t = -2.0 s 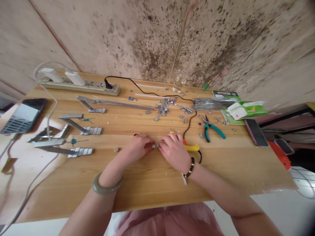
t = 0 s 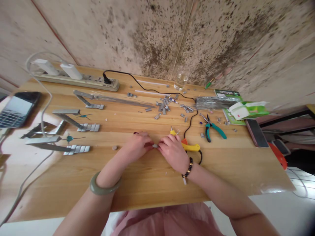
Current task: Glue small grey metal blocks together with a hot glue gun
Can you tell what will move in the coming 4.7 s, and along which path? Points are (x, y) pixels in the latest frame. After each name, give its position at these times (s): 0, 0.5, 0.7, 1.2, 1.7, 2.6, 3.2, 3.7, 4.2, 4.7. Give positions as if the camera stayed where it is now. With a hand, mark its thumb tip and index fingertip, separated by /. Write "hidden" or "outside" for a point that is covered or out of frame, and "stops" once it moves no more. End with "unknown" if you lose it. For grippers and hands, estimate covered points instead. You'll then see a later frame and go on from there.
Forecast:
left hand: (151, 146)/(152, 147) (151, 146)/(152, 147) (151, 146)/(152, 147) (151, 145)/(152, 147) (151, 146)/(153, 147) (150, 146)/(153, 146) (156, 140)/(155, 140) (153, 134)/(152, 133) (152, 134)/(151, 132) (152, 131)/(151, 134)
right hand: (157, 147)/(160, 149) (158, 147)/(160, 150) (158, 147)/(160, 149) (158, 147)/(159, 149) (158, 147)/(160, 149) (179, 132)/(175, 128) (205, 128)/(201, 127) (203, 135)/(198, 131) (202, 131)/(197, 129) (199, 126)/(195, 123)

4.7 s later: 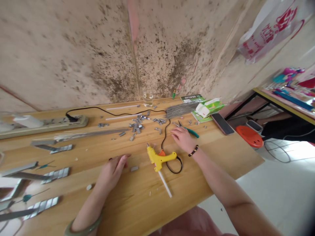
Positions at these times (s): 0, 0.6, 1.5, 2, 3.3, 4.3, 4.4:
small grey metal block: (157, 128) (150, 139) (136, 166) (139, 164) (142, 168) (146, 174) (145, 173)
left hand: (126, 157)/(130, 159) (125, 156)/(128, 165) (130, 179)/(132, 165) (136, 173)/(135, 167) (136, 172)/(137, 172) (131, 171)/(131, 171) (132, 171)/(131, 172)
right hand: (173, 135)/(169, 133) (155, 129)/(156, 129) (129, 172)/(130, 174) (143, 169)/(135, 162) (136, 176)/(136, 167) (145, 180)/(143, 172) (143, 178)/(141, 170)

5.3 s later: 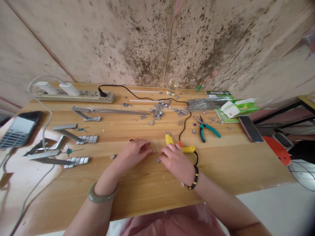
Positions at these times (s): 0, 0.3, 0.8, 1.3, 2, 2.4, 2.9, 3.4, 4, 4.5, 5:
yellow hot glue gun: (173, 144) (173, 144) (173, 144) (173, 144) (173, 144) (173, 144) (173, 143) (174, 151) stops
small grey metal block: (158, 160) (158, 159) (159, 152) (157, 152) (158, 150) (147, 136) (148, 137) (151, 140) (153, 143) stops
left hand: (151, 150)/(150, 146) (151, 146)/(150, 143) (158, 153)/(158, 152) (156, 153)/(156, 151) (159, 157)/(159, 149) (148, 140)/(146, 135) (149, 141)/(147, 135) (153, 145)/(152, 137) (154, 147)/(155, 140) stops
right hand: (161, 160)/(162, 161) (159, 163)/(161, 161) (160, 154)/(161, 153) (160, 154)/(157, 150) (161, 155)/(158, 155) (179, 143)/(174, 139) (184, 146)/(178, 140) (179, 156)/(173, 150) stops

